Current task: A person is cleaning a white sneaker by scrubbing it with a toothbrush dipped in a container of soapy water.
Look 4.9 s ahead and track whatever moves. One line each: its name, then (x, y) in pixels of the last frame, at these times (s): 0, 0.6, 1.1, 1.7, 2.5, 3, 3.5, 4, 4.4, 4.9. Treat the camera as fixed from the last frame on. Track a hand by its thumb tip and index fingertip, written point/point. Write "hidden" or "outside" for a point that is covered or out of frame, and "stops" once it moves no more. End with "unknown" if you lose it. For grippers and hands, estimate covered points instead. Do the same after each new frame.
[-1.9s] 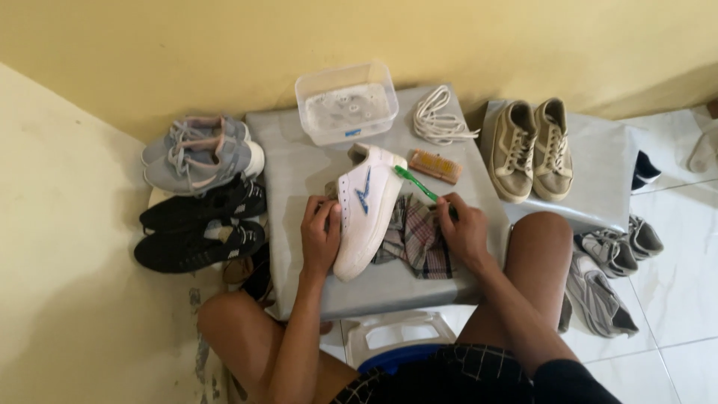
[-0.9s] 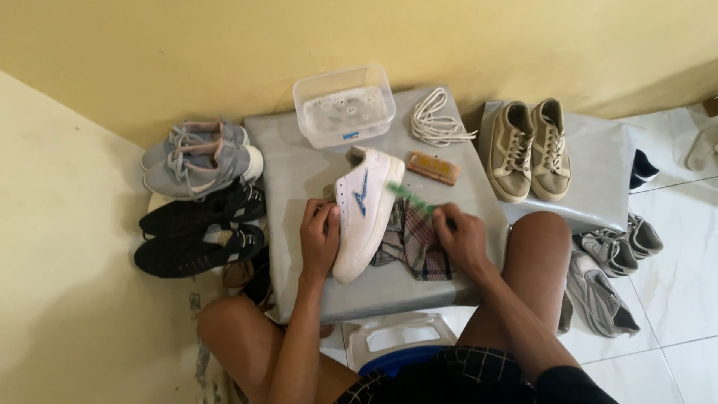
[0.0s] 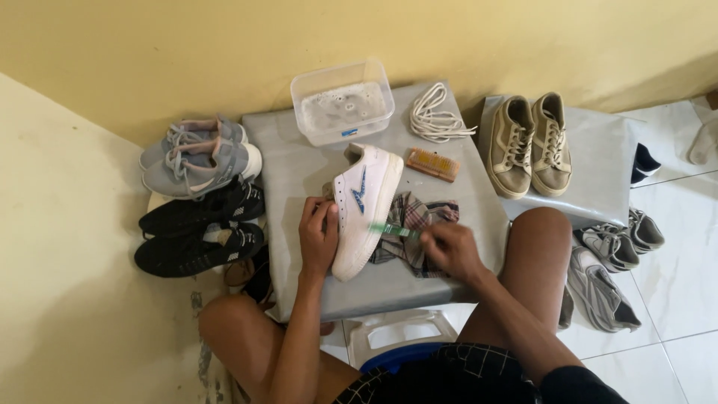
green toothbrush: (401, 231) (396, 236) (412, 121) (372, 106) (392, 97) (400, 118) (418, 207) (413, 227) (410, 231) (414, 219)
right hand: (420, 237)/(424, 241) (419, 235)/(421, 239) (425, 133)/(433, 131) (377, 104)/(383, 105) (404, 105)/(413, 105) (413, 125)/(420, 122) (436, 210)/(436, 211) (431, 230)/(430, 229) (426, 232)/(425, 232) (431, 224)/(434, 227)

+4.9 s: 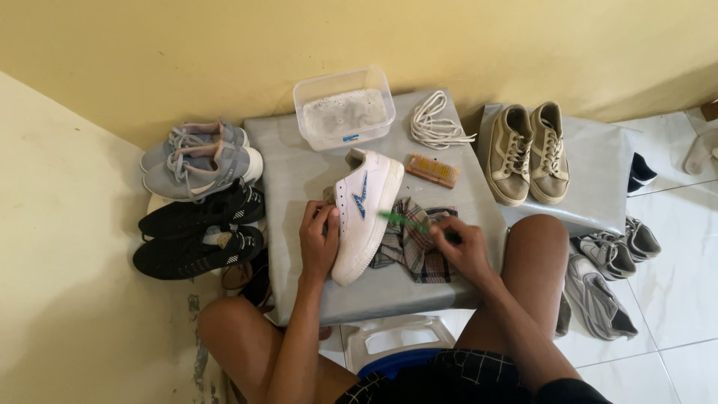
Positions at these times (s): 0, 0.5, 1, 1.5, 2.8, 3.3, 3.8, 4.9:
green toothbrush: (414, 224) (414, 223) (415, 222) (412, 233) (415, 225) (418, 211) (417, 140) (383, 105)
left hand: (333, 207)/(340, 213) (333, 208)/(340, 212) (333, 208)/(341, 212) (332, 208)/(341, 215) (333, 209)/(340, 213) (338, 206)/(337, 199) (342, 201)/(345, 165) (356, 166)/(358, 171)
right hand: (431, 230)/(434, 232) (430, 225)/(433, 230) (426, 222)/(428, 229) (424, 232)/(427, 237) (427, 224)/(431, 231) (431, 210)/(436, 223) (430, 149)/(444, 156) (394, 106)/(402, 107)

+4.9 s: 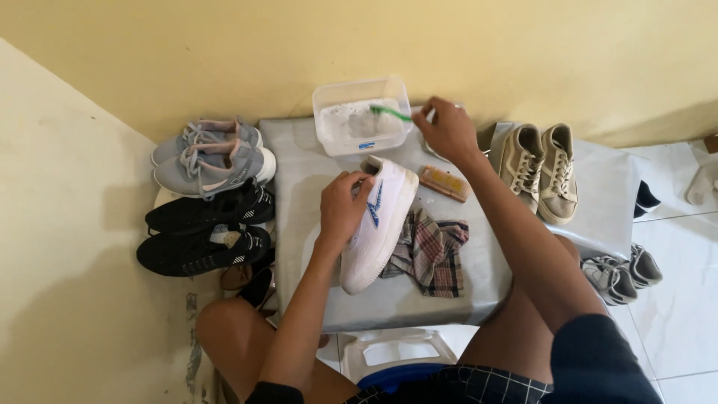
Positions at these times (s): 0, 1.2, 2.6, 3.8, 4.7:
white sneaker with blue logo: (378, 222) (373, 235) (374, 227) (387, 221) (393, 225)
green toothbrush: (402, 117) (441, 175) (440, 197) (424, 231) (430, 243)
left hand: (372, 175)/(373, 180) (355, 200)/(358, 207) (336, 181)/(367, 180) (321, 193)/(368, 180) (333, 198)/(373, 192)
right hand: (412, 118)/(420, 120) (465, 189)/(457, 186) (458, 207)/(457, 203) (435, 240)/(441, 237) (450, 256)/(453, 248)

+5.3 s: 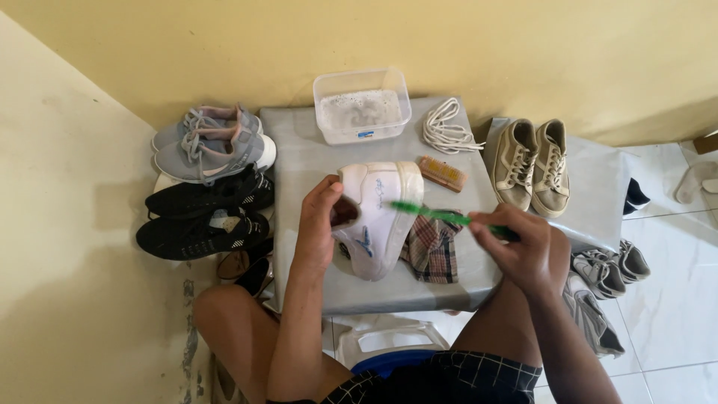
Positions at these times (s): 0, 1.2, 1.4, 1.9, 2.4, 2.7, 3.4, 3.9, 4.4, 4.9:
white sneaker with blue logo: (378, 215) (365, 185) (359, 187) (352, 188) (365, 195) (369, 195) (384, 212) (390, 212) (386, 211) (380, 205)
green toothbrush: (449, 217) (433, 207) (425, 209) (421, 213) (403, 223) (410, 216) (436, 203) (424, 195) (419, 201) (408, 204)
left hand: (339, 183)/(342, 199) (320, 168)/(334, 176) (313, 170)/(324, 183) (304, 171)/(316, 186) (318, 178)/(330, 192) (323, 177)/(335, 191) (345, 193)/(355, 206) (347, 195)/(361, 202) (342, 192)/(353, 196) (332, 188)/(345, 195)
right hand: (464, 223)/(471, 222) (458, 219)/(464, 217) (456, 219)/(457, 214) (446, 221)/(448, 218) (428, 226)/(428, 224) (438, 222)/(438, 218) (456, 212)/(458, 206) (446, 204)/(447, 196) (440, 211)/(442, 205) (430, 223)/(431, 217)

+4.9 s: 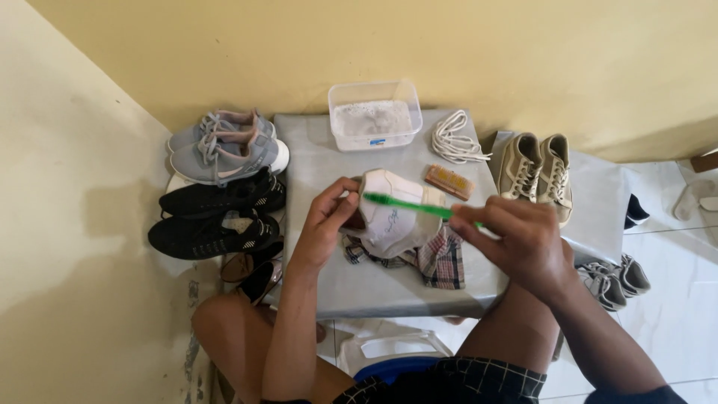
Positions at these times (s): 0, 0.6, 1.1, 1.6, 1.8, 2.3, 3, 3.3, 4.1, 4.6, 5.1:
white sneaker with blue logo: (398, 211) (396, 210) (396, 212) (391, 220) (390, 221) (393, 223) (382, 221) (374, 215) (374, 211) (353, 193) (342, 194)
green toothbrush: (429, 210) (409, 228) (415, 216) (430, 205) (432, 209) (434, 203) (451, 216) (444, 209) (446, 185) (403, 120) (403, 108)
left hand: (353, 193)/(365, 200) (350, 194)/(359, 198) (351, 197)/(359, 201) (343, 199)/(353, 204) (342, 200)/(353, 206) (346, 201)/(356, 206) (336, 197)/(346, 202) (328, 193)/(340, 196) (326, 190)/(338, 193) (304, 181)/(315, 180) (288, 175)/(315, 174)
right hand: (450, 228)/(451, 223) (439, 227)/(444, 227) (433, 223)/(439, 221) (446, 210)/(450, 207) (451, 211)/(454, 207) (448, 210)/(452, 208) (470, 219)/(472, 217) (466, 219)/(469, 212) (464, 198)/(475, 196) (405, 122)/(407, 119) (413, 117)/(414, 110)

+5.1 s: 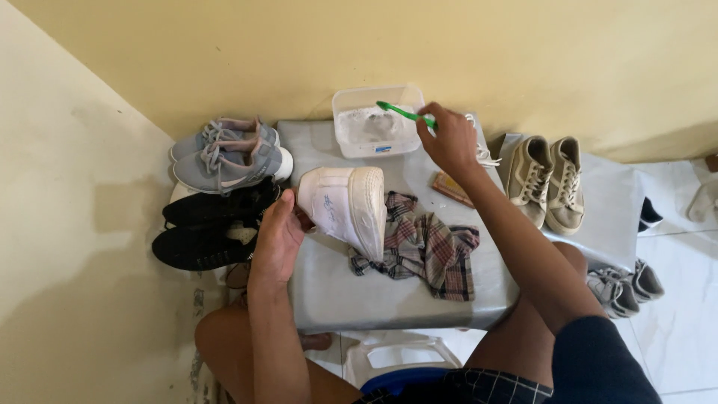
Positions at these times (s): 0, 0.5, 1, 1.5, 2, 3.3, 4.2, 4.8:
white sneaker with blue logo: (346, 208) (352, 219) (358, 218) (358, 222) (358, 222) (346, 218) stops
green toothbrush: (408, 114) (427, 138) (444, 195) (429, 225) (422, 237) (403, 254) (393, 269) (412, 219)
left hand: (290, 189)/(318, 187) (299, 186)/(335, 204) (360, 234)/(345, 216) (351, 209)/(342, 217) (335, 197)/(325, 227) (329, 195)/(325, 218) (328, 189)/(326, 213) (331, 188)/(329, 214)
right hand: (419, 124)/(420, 116) (437, 146)/(438, 139) (471, 197)/(462, 185) (459, 228)/(449, 220) (455, 241)/(451, 235) (437, 261)/(429, 253) (420, 272)/(412, 268) (448, 230)/(447, 225)

